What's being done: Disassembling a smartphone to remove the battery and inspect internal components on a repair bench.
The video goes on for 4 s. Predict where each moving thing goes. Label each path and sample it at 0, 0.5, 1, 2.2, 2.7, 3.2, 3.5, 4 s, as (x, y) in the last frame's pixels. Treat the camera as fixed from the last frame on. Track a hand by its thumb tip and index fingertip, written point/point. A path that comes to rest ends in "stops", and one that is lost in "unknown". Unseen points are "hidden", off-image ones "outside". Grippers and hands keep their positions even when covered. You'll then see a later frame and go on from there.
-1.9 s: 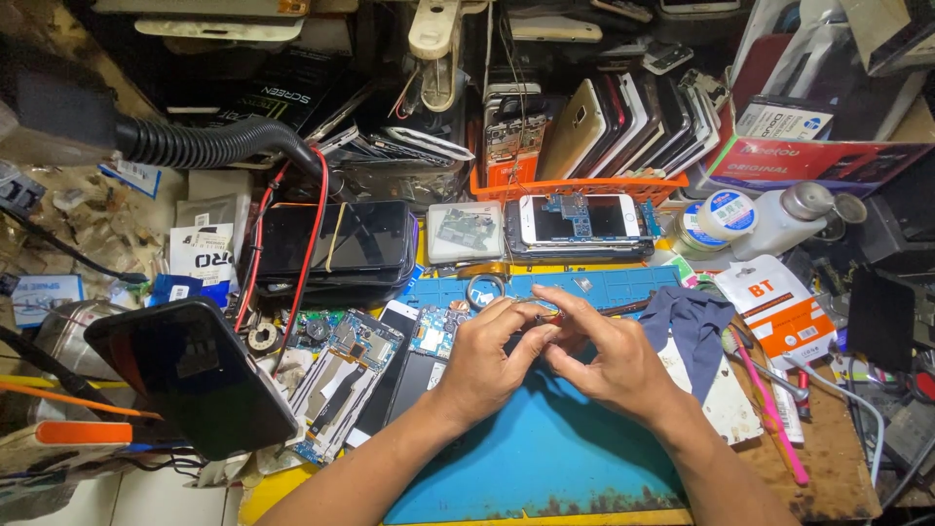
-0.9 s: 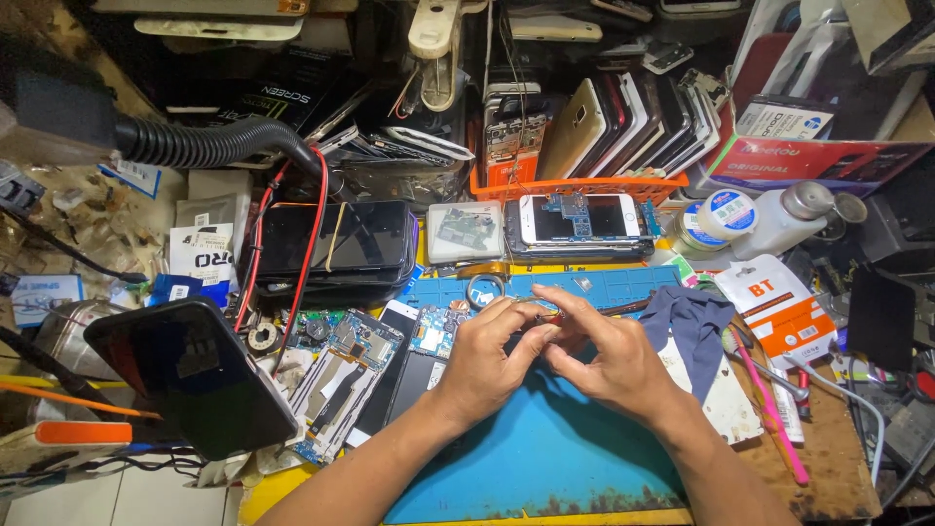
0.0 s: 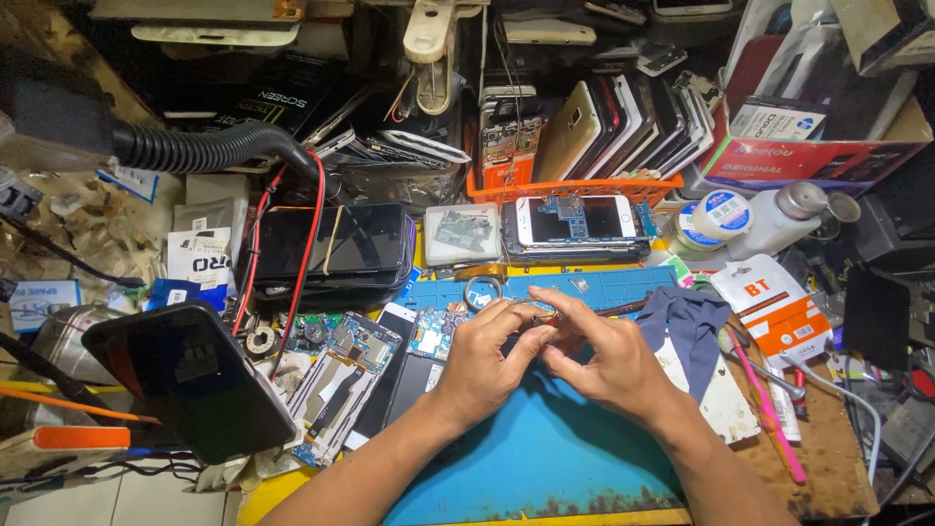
blue L-shaped circuit board: (571, 216) (571, 216) (571, 216) (572, 215) (586, 189) (575, 217) (572, 234) (578, 294)
Samsung phone battery: (552, 338) (551, 338) (552, 339) (532, 349) stops
right hand: (546, 349)/(534, 289) (546, 350)/(533, 290) (546, 349)/(531, 291) (654, 249)/(650, 229) (670, 222)/(672, 212) (663, 227)/(673, 204) (633, 245)/(660, 193) (629, 268)/(640, 237)

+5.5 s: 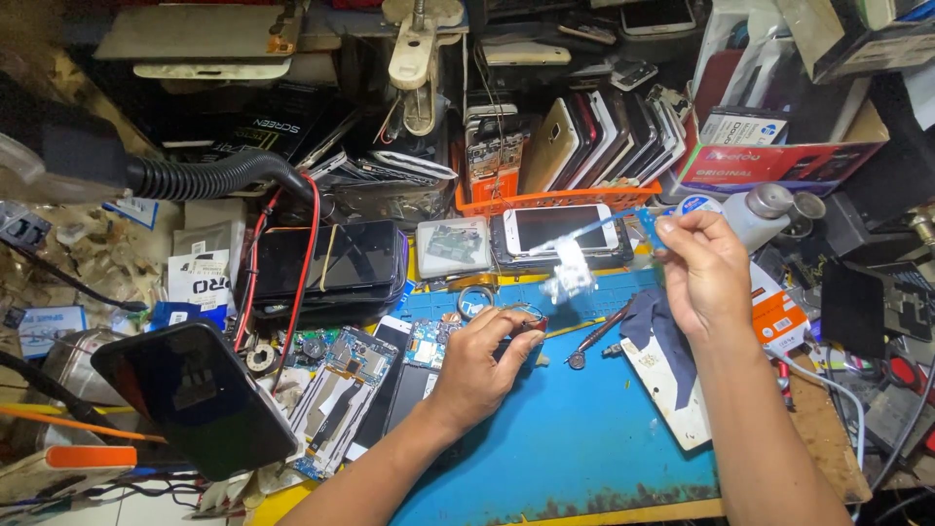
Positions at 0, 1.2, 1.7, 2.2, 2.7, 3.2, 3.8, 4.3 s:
blue L-shaped circuit board: (581, 260) (535, 228) stops
right hand: (663, 222)/(683, 220) (556, 375)/(535, 334) (531, 360)/(551, 366) (532, 358)/(545, 365) (527, 355)/(546, 366) (528, 354)/(542, 366) (529, 356)/(537, 365) (528, 357)/(534, 362)

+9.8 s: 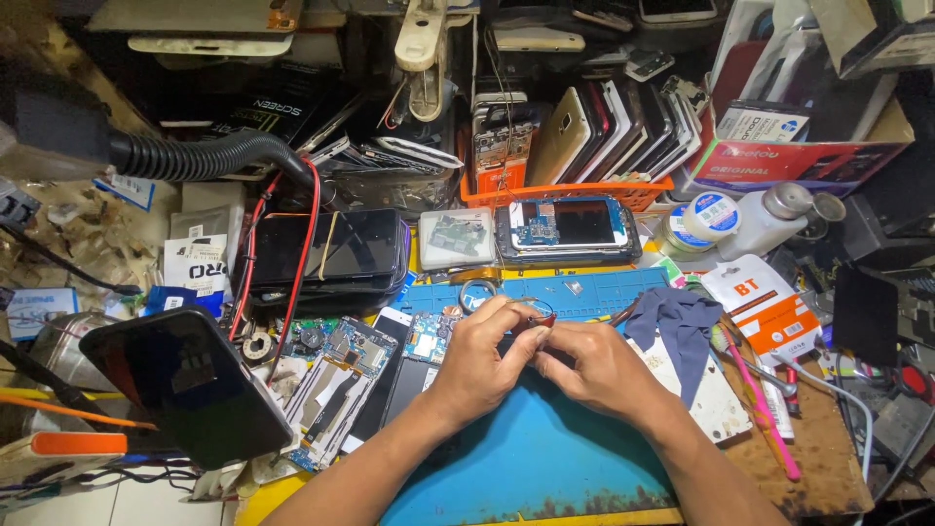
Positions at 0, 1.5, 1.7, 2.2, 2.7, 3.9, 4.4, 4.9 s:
Samsung phone battery: (538, 351) (536, 351) (536, 351) (537, 345) (518, 341) (534, 318) (582, 309) (518, 310)
opened smartphone with exposed blue board: hidden hidden hidden (444, 433) (444, 433) (450, 409) (497, 358) (516, 281)
red and black test clips: (546, 320) (545, 321) (545, 319) (528, 299) (457, 316) (450, 341) hidden hidden
left hand: (542, 327)/(546, 321) (542, 327)/(545, 319) (541, 326)/(545, 318) (533, 306)/(530, 303) (460, 310)/(458, 315) (439, 369)/(412, 363) (449, 315)/(433, 266) (474, 277)/(473, 252)
right hand: (530, 353)/(537, 360) (532, 354)/(537, 359) (533, 353)/(533, 357) (530, 352)/(540, 363) (534, 347)/(547, 357) (555, 328)/(554, 318) (590, 311)/(588, 303) (528, 353)/(525, 319)

